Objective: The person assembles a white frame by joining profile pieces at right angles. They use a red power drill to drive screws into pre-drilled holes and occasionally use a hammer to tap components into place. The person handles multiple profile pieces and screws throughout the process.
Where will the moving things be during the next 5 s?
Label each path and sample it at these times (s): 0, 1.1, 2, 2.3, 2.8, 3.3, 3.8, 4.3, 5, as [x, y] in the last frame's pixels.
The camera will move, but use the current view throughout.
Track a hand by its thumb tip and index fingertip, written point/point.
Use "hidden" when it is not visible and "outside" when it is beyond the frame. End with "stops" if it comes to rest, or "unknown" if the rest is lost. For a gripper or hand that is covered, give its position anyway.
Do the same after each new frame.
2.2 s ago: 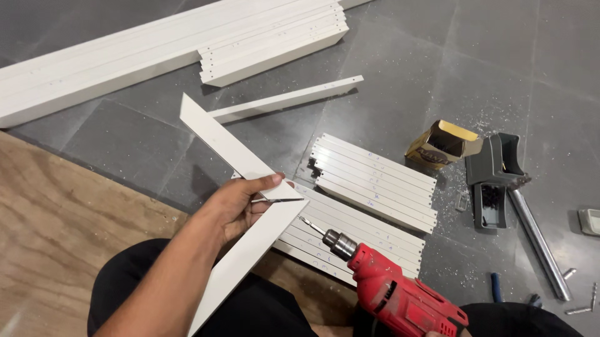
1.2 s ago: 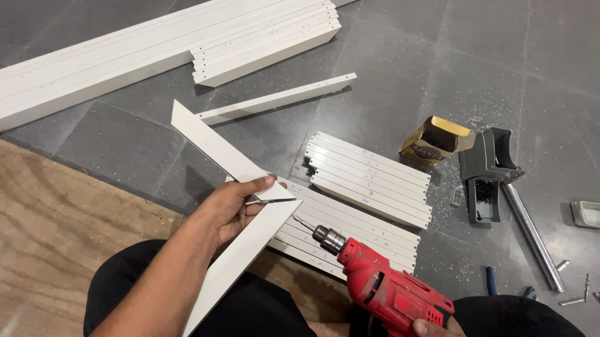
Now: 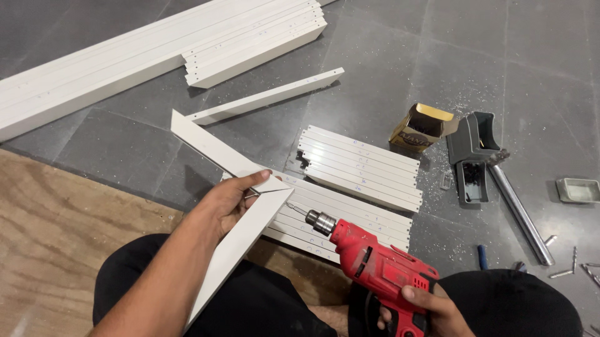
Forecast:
white L-shaped frame corner: [262, 201] [265, 203] [313, 249] [272, 242] [285, 201] [326, 196] [331, 196] [327, 192] [325, 199]
red power drill: [380, 269] [383, 277] [456, 244] [443, 223] [512, 299] stops
left hand: [266, 176]/[272, 186] [270, 177]/[278, 186] [314, 233]/[309, 264] [286, 218]/[280, 241] [321, 183]/[317, 205] [336, 219]/[327, 199] [339, 214]/[327, 202] [331, 207]/[315, 203] [329, 214]/[318, 199]
right hand: [404, 287]/[383, 263] [403, 295]/[379, 280] [480, 240]/[469, 232] [455, 224]/[445, 229] [325, 238]/[336, 201] [341, 243]/[336, 224] [339, 238]/[340, 222] [334, 234]/[332, 222] [333, 232]/[330, 220]

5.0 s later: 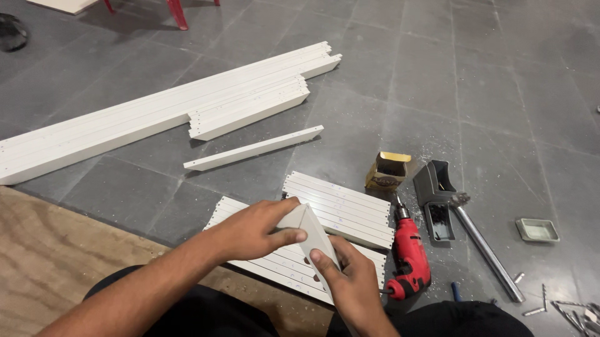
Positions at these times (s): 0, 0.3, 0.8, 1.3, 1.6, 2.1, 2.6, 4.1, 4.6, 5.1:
white L-shaped frame corner: [305, 223] [304, 199] [309, 190] [299, 202] [304, 207] [327, 206] [338, 205] [347, 203] [339, 203] [275, 185]
red power drill: [410, 253] [410, 253] [410, 253] [410, 253] [410, 253] [410, 253] [410, 253] [410, 253] [444, 244] hidden
small black screw: hidden hidden hidden hidden hidden [341, 205] [349, 203] [366, 203] [357, 201] [290, 183]
left hand: [306, 231]/[300, 223] [307, 215]/[297, 194] [309, 202]/[293, 183] [307, 210]/[295, 192] [309, 217]/[295, 199] [329, 218]/[310, 201] [340, 216]/[324, 198] [351, 216]/[330, 199] [343, 216]/[324, 199] [279, 198]/[271, 177]
right hand: [311, 251]/[310, 243] [378, 207]/[377, 197] [447, 238]/[452, 237] [436, 207]/[438, 207] [367, 205]/[363, 197] [351, 208]/[345, 203] [356, 208]/[351, 203] [411, 226]/[424, 242] [422, 242]/[404, 247] [513, 262]/[483, 222]

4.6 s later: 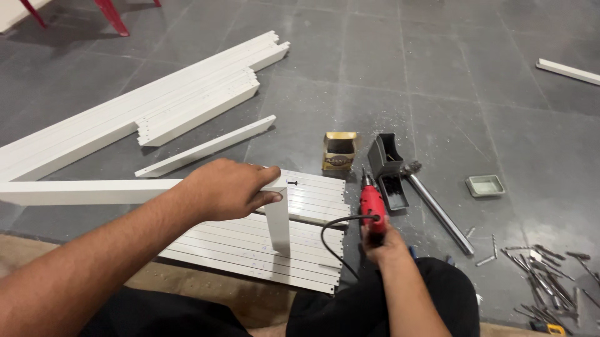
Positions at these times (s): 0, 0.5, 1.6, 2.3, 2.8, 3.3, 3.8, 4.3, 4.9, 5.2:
white L-shaped frame corner: [276, 187] [212, 180] [195, 148] [158, 134] [152, 130] [153, 131] [156, 130] [159, 127] [168, 124] [182, 126]
red power drill: [373, 210] [409, 168] [293, 237] [270, 259] [266, 250] [263, 249] [265, 250] [269, 249] [269, 245] [276, 247]
small black screw: [292, 183] [227, 176] [219, 191] [204, 171] [199, 165] [199, 166] [199, 166] [203, 163] hidden hidden
left hand: [280, 199]/[262, 186] [215, 192]/[209, 173] [214, 165]/[179, 144] [181, 139]/[175, 127] [177, 135]/[173, 126] [176, 136]/[171, 126] [177, 135]/[172, 124] [183, 135]/[176, 125] [191, 131]/[185, 129] [204, 132]/[197, 130]
right hand: [387, 213]/[372, 221] [440, 215]/[418, 184] [336, 266]/[314, 225] [313, 301]/[312, 233] [304, 297]/[303, 235] [305, 291]/[297, 233] [298, 290]/[278, 249] [293, 293]/[291, 241] [288, 297]/[289, 233] [288, 297]/[296, 228]

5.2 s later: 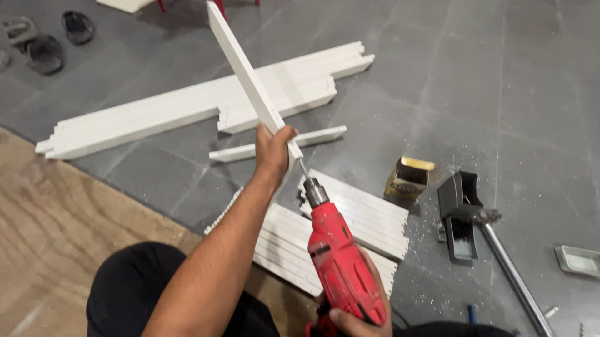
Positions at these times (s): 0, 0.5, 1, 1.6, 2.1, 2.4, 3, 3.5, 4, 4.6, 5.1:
white L-shaped frame corner: [272, 120] [266, 115] [262, 234] [323, 245] [310, 236] [309, 232] [300, 217] [250, 176] [252, 177] [256, 179] [264, 184]
red power drill: [342, 262] [387, 271] [334, 269] [331, 271] [331, 271] [331, 271] [331, 271] [336, 269] [357, 250] [335, 263] [331, 261]
left hand: [291, 129]/[283, 126] [283, 117]/[270, 119] [254, 233]/[257, 212] [299, 242]/[312, 217] [292, 243]/[292, 234] [291, 241]/[291, 236] [283, 222]/[285, 221] [241, 185]/[251, 188] [240, 187]/[250, 192] [242, 188]/[251, 194] [249, 191]/[255, 197]
right hand: [338, 314]/[357, 247] [392, 311]/[383, 253] [351, 284]/[331, 278] [339, 243]/[331, 236] [334, 216]/[339, 208] [333, 212]/[337, 208] [356, 217]/[363, 217] [347, 283]/[346, 290] [382, 277]/[363, 258] [354, 289]/[342, 269] [351, 289]/[339, 273]

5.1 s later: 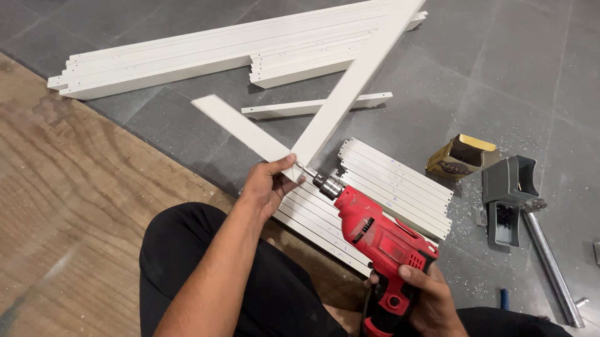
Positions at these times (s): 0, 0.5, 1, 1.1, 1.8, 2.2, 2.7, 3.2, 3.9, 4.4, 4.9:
white L-shaped frame corner: [306, 148] [298, 145] [298, 144] [300, 144] [300, 155] [303, 156] [295, 151] [187, 106] [214, 44] [219, 37] [224, 38]
red power drill: [382, 239] [386, 240] [386, 237] [388, 236] [385, 247] [387, 248] [383, 246] [384, 232] [356, 194] [346, 191] [339, 192]
left hand: [290, 154]/[293, 161] [285, 150]/[289, 157] [286, 150]/[290, 157] [287, 151]/[290, 158] [287, 165]/[289, 172] [289, 165]/[290, 172] [283, 157]/[284, 163] [186, 82]/[198, 91] outside/[215, 12] outside/[222, 3] outside/[226, 6]
right hand: [403, 270]/[383, 249] [408, 269]/[387, 245] [407, 267]/[386, 246] [406, 267]/[387, 247] [403, 278]/[383, 259] [401, 278]/[386, 255] [401, 274]/[393, 245] [396, 258]/[391, 226] [379, 220]/[388, 167] [364, 217]/[378, 163] [360, 229]/[377, 173]

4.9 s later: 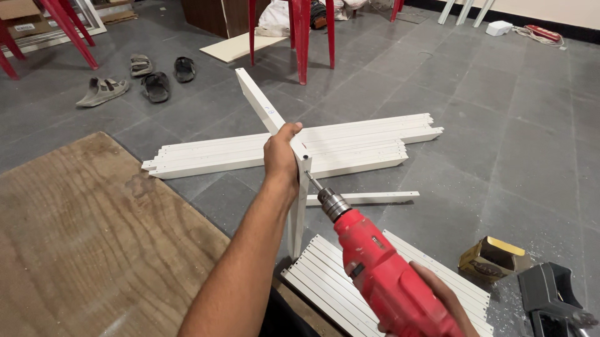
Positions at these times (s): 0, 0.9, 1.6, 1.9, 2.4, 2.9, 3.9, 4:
white L-shaped frame corner: [300, 154] [293, 158] [306, 159] [336, 161] [342, 153] [338, 152] [354, 171] [357, 173]
red power drill: [386, 279] [367, 281] [390, 285] [439, 294] [432, 304] [423, 307] [408, 336] outside
left hand: [297, 125]/[304, 134] [291, 130]/[299, 138] [302, 130]/[312, 139] [334, 130]/[345, 148] [361, 151]/[340, 143] [356, 149]/[334, 138] [347, 164]/[359, 158] [350, 165]/[362, 162]
right hand: [405, 319]/[417, 266] [379, 325]/[397, 263] [390, 331]/[412, 260] [433, 311]/[451, 272] [422, 322]/[435, 313] [420, 321]/[431, 316] outside outside

